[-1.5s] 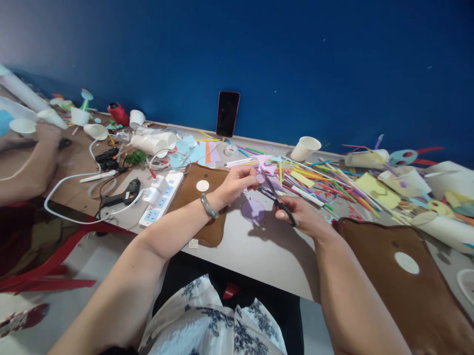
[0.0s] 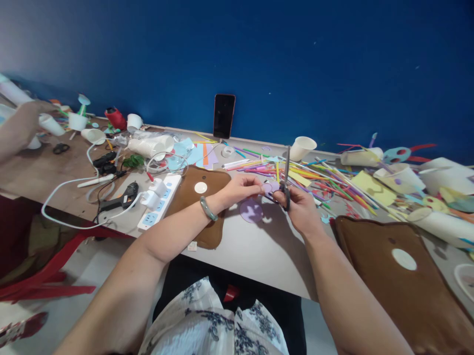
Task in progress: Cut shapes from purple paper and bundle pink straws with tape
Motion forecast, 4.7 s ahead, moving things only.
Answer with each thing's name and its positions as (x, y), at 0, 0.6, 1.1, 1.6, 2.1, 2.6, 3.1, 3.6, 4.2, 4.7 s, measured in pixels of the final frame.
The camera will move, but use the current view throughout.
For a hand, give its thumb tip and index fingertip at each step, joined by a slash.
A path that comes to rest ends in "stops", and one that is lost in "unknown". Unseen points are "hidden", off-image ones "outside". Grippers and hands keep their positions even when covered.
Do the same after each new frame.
black-handled scissors: (286, 185) (287, 185) (276, 194) (272, 199) (271, 199) (271, 199) (270, 199) (270, 199) (270, 199) (275, 195)
purple paper sheet with cut-outs: (270, 186) (260, 198) (253, 196) stops
left hand: (271, 188)/(261, 193) (272, 181)/(267, 194) (264, 181)/(254, 185) (262, 177)/(251, 184) (263, 177)/(252, 184) (264, 177)/(251, 184) (262, 177)/(250, 183) (262, 177)/(250, 184) (263, 177)/(250, 184) (264, 178)/(254, 178)
right hand: (271, 192)/(278, 199) (268, 194)/(276, 198) (266, 204)/(271, 208) (266, 205)/(273, 215) (265, 207)/(272, 215) (264, 207)/(272, 215) (265, 207)/(272, 214) (264, 206)/(271, 214) (262, 208)/(273, 214) (267, 203)/(273, 209)

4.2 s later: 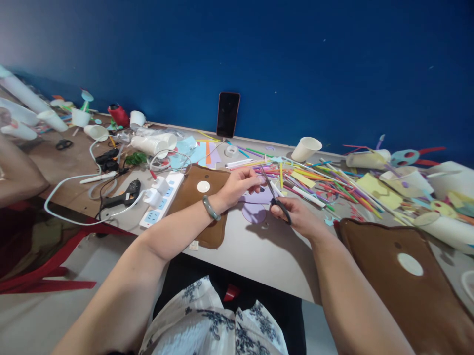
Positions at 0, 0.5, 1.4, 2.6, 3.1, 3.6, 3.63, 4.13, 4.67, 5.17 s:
black-handled scissors: (275, 200) (280, 196) (285, 193) (273, 203) (278, 211) (271, 223) stops
purple paper sheet with cut-outs: (256, 196) (256, 196) (260, 196) (218, 149) (217, 152) stops
small purple paper circle: (263, 180) (263, 179) hidden (232, 206) stops
roll of tape: (230, 151) (230, 151) (230, 151) hidden hidden hidden hidden hidden (248, 143) (305, 185)
left hand: (268, 177)/(255, 184) (269, 178)/(259, 178) (237, 209)/(239, 211) (233, 154)/(222, 154) unknown
right hand: (266, 208)/(277, 215) (271, 204)/(277, 210) (276, 194)/(289, 202) (278, 210)/(286, 211) (287, 225)/(293, 220) (290, 221)/(289, 215) (292, 219)/(291, 214) (238, 158)/(236, 154) (249, 132)/(250, 146) (315, 177)/(314, 193)

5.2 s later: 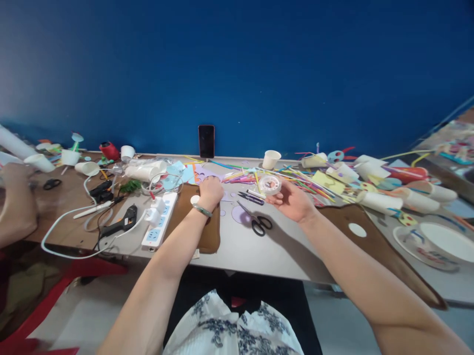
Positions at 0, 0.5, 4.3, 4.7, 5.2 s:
roll of tape: (270, 184) (293, 212) (284, 228) stops
left hand: (218, 186)/(216, 184) (216, 194)/(212, 191) (220, 195)/(216, 197) (239, 201)/(234, 203) (254, 221)/(249, 212)
right hand: (274, 177)/(277, 188) (296, 202)/(296, 210) (349, 311)/(347, 309) (390, 262)/(396, 270) (380, 254)/(387, 259)

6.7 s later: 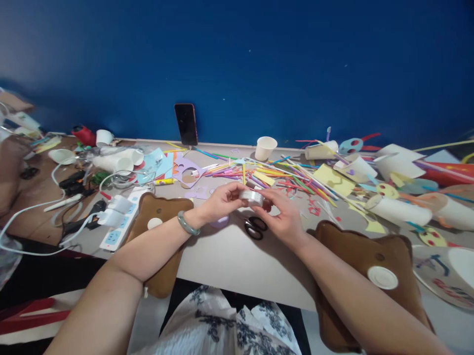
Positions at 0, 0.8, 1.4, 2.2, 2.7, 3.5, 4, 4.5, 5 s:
roll of tape: (252, 198) (250, 205) (256, 229) (256, 239) stops
paper cup craft with blue face: (323, 151) (323, 151) (323, 151) (323, 151) (323, 151) (323, 151) (323, 151) (323, 151) (327, 141)
paper cup craft with yellow face: (355, 169) (355, 169) (355, 169) (355, 169) (355, 169) (355, 169) (362, 157) (369, 152) (373, 173)
left hand: (251, 202)/(250, 193) (252, 205)/(240, 208) (240, 203)/(232, 212) (217, 174)/(216, 174) (219, 173)/(214, 179) (219, 177)/(216, 178) (221, 176)/(215, 177) (218, 177)/(215, 177) (216, 176)/(214, 177)
right hand: (254, 205)/(253, 193) (256, 208)/(251, 205) (248, 225)/(249, 226) (258, 202)/(259, 204) (272, 198)/(271, 200) (307, 177)/(309, 177) (364, 163)/(366, 158) (384, 143)/(435, 140) (335, 143)/(336, 144)

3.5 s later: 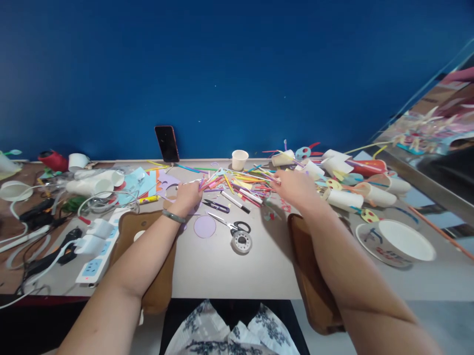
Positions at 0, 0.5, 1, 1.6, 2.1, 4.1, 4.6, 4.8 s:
paper cup craft with blue face: (284, 159) (284, 159) (284, 159) (285, 151) (306, 157) stops
paper cup craft with yellow face: (311, 170) (310, 161) (313, 157) (319, 172) stops
bunch of multicolored straws: (265, 177) (265, 177) (265, 177) (265, 177) (265, 177) (267, 181) (253, 183) (248, 183)
right hand: (274, 181)/(276, 180) (312, 166)/(313, 162) (321, 150)/(350, 146) (290, 152)/(291, 153) (329, 149)/(333, 145) (275, 175)/(277, 169) (261, 202)/(262, 199) (259, 192)/(261, 190)

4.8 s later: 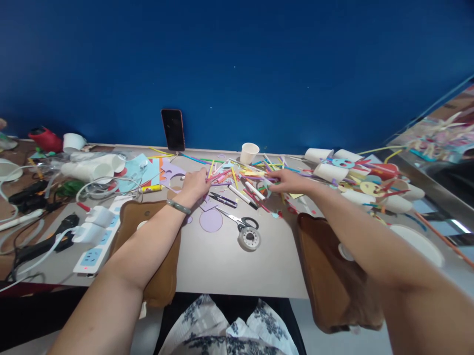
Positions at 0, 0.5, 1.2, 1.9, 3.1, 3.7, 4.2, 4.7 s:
plain white paper cup: (249, 154) (249, 154) (249, 154) (249, 154) (166, 169) (149, 188) (168, 183) (168, 183)
bunch of pink straws: (216, 177) (216, 176) (220, 174) (218, 178) hidden hidden (218, 179) (223, 169)
bunch of multicolored straws: (263, 177) (264, 166) (267, 168) (277, 171) (253, 171) (253, 171) (258, 179) (262, 178)
right hand: (269, 188)/(272, 186) (269, 172)/(264, 160) (263, 175)/(265, 168) (283, 158)/(281, 155) (173, 172)/(176, 175) (159, 193)/(156, 190) (261, 177)/(261, 178) (261, 184)/(265, 189)

